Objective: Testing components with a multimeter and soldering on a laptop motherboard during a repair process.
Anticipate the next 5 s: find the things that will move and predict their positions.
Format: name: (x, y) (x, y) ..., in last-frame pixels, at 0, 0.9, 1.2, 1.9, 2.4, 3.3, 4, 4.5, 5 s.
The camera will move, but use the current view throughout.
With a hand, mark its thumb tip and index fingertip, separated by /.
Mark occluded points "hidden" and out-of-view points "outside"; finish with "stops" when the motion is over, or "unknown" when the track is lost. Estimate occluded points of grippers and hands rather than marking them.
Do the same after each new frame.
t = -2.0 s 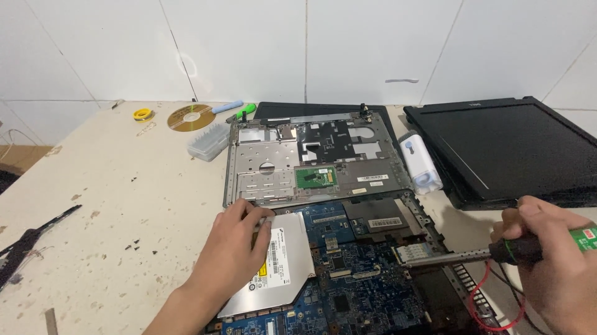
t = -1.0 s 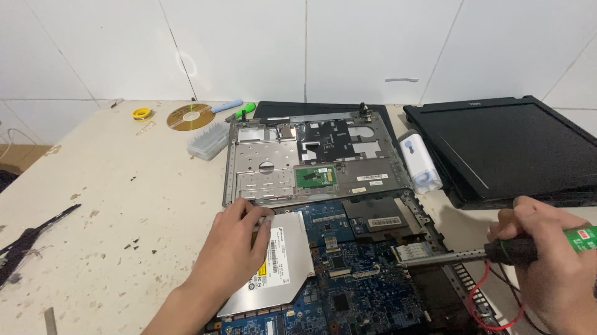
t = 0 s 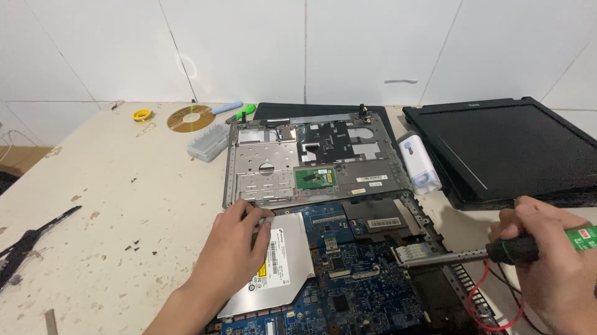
right hand: (523, 204)/(515, 241) (520, 208)/(514, 244) (521, 206)/(512, 242) (512, 208)/(507, 250) (511, 210)/(514, 251) (512, 207)/(508, 247) (516, 208)/(509, 244) (515, 207)/(509, 246) (508, 217)/(506, 243)

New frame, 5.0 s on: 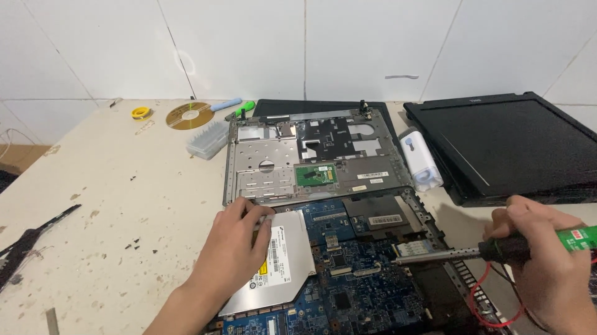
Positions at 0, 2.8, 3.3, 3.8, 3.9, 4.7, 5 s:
green and black soldering iron with probe leads: (495, 250) hidden (524, 247) (509, 243) (508, 243) (501, 242) (497, 243)
left hand: (271, 222)/(273, 214) (159, 183)/(175, 199) (264, 219)/(268, 217) stops

